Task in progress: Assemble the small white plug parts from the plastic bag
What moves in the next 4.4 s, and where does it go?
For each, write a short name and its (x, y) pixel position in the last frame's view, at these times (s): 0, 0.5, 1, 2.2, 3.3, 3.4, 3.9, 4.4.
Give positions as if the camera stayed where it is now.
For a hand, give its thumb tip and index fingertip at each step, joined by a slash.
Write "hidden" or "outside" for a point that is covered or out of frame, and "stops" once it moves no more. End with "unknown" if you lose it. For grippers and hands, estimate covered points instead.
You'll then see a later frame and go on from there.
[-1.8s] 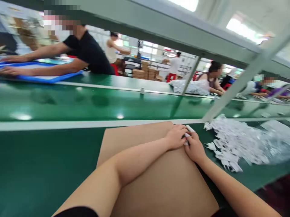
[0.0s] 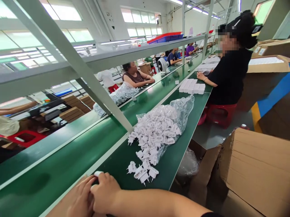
left hand: (93, 193)/(96, 179) (86, 190)/(85, 185) (83, 194)/(89, 188) (87, 195)/(96, 193) (84, 191)/(92, 191) (86, 192)/(93, 189) (94, 196)/(97, 198) (94, 195)/(96, 196)
right hand: (90, 202)/(92, 189) (94, 194)/(94, 188) (91, 194)/(92, 184) (94, 191)/(92, 178) (93, 178)/(94, 169) (93, 177)/(94, 169) (93, 178)/(93, 171) (93, 179)/(93, 173)

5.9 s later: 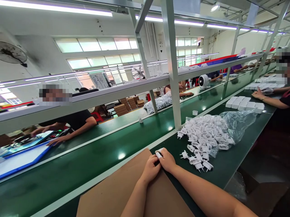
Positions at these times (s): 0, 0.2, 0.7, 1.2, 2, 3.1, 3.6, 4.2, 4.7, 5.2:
left hand: (162, 161)/(163, 165) (162, 162)/(163, 165) (161, 161)/(162, 166) (161, 161)/(162, 166) (158, 158)/(161, 160) (157, 158)/(158, 158) (162, 161)/(162, 163) (161, 158)/(160, 167) (161, 158)/(160, 162) (154, 154)/(155, 157)
right hand: (158, 154)/(156, 154) (158, 154)/(156, 153) (158, 154)/(156, 153) (158, 154)/(156, 154) (157, 153)/(155, 154) (155, 161)/(154, 152) (156, 159)/(156, 150) (166, 146)/(168, 139) (172, 142)/(175, 135) (171, 142)/(169, 140)

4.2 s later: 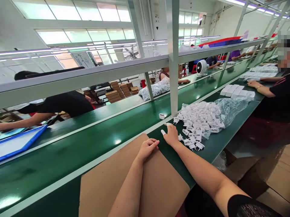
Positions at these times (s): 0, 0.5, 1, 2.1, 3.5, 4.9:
white charger housing: (162, 116) (162, 116) (162, 116) (162, 116) (154, 150) (150, 150)
white two-pin plug cap: hidden hidden (166, 125) (156, 131) (142, 151) (145, 153)
left hand: (159, 141)/(158, 148) (158, 141)/(158, 144) (152, 137)/(152, 140) (141, 133)/(134, 126) (150, 158)/(147, 156) (150, 160)/(147, 159)
right hand: (163, 130)/(165, 125) (168, 127)/(171, 121) (167, 127)/(165, 125) (157, 132)/(156, 128) (143, 151)/(143, 146) (147, 154)/(144, 153)

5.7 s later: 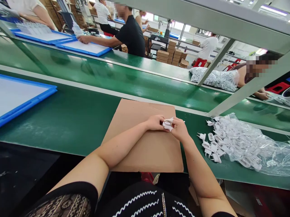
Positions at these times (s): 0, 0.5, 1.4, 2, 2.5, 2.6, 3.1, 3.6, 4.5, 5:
white charger housing: (165, 125) (165, 124) (165, 123) (164, 121) (163, 125) (163, 125) (164, 124) (162, 119) (151, 110) (154, 95)
white two-pin plug cap: (168, 123) (168, 123) (168, 119) (168, 118) (168, 124) (168, 125) (168, 124) (166, 116) (152, 108) (155, 93)
white two-pin plug cap: hidden (183, 124) (183, 123) (182, 122) (181, 122) (181, 122) (181, 123) (183, 122) (176, 124) (172, 125)
left hand: (169, 131)/(167, 128) (168, 130)/(167, 128) (171, 128)/(168, 127) (170, 126)/(169, 123) (161, 129)/(162, 128) (161, 130)/(162, 129) (159, 127)/(161, 125) (168, 125)/(169, 120) (161, 114)/(157, 110) (162, 98)/(160, 95)
right hand: (167, 126)/(168, 127) (166, 126)/(166, 122) (164, 128)/(163, 116) (166, 126)/(169, 112) (163, 127)/(164, 121) (163, 128)/(164, 121) (162, 126)/(163, 119) (165, 122)/(173, 110) (177, 124)/(178, 119) (172, 126)/(174, 123)

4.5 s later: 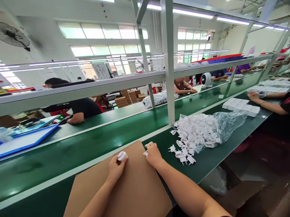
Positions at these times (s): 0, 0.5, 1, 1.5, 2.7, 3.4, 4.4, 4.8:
white charger housing: (122, 157) (124, 138) outside stops
white two-pin plug cap: (122, 154) (124, 136) outside stops
white two-pin plug cap: (145, 154) (142, 158) (140, 157) (140, 155) (136, 155) (140, 149) (137, 155) (137, 155)
left hand: (126, 157)/(123, 154) (123, 139)/(121, 137) (137, 158)/(136, 152) (137, 158)/(139, 158) (134, 156)/(134, 157) stops
right hand: (146, 154)/(145, 148) (142, 159)/(142, 155) (137, 156)/(141, 155) (141, 150)/(141, 148) (132, 158)/(136, 155) (138, 151)/(140, 148) (133, 157)/(137, 155) (133, 157)/(136, 156)

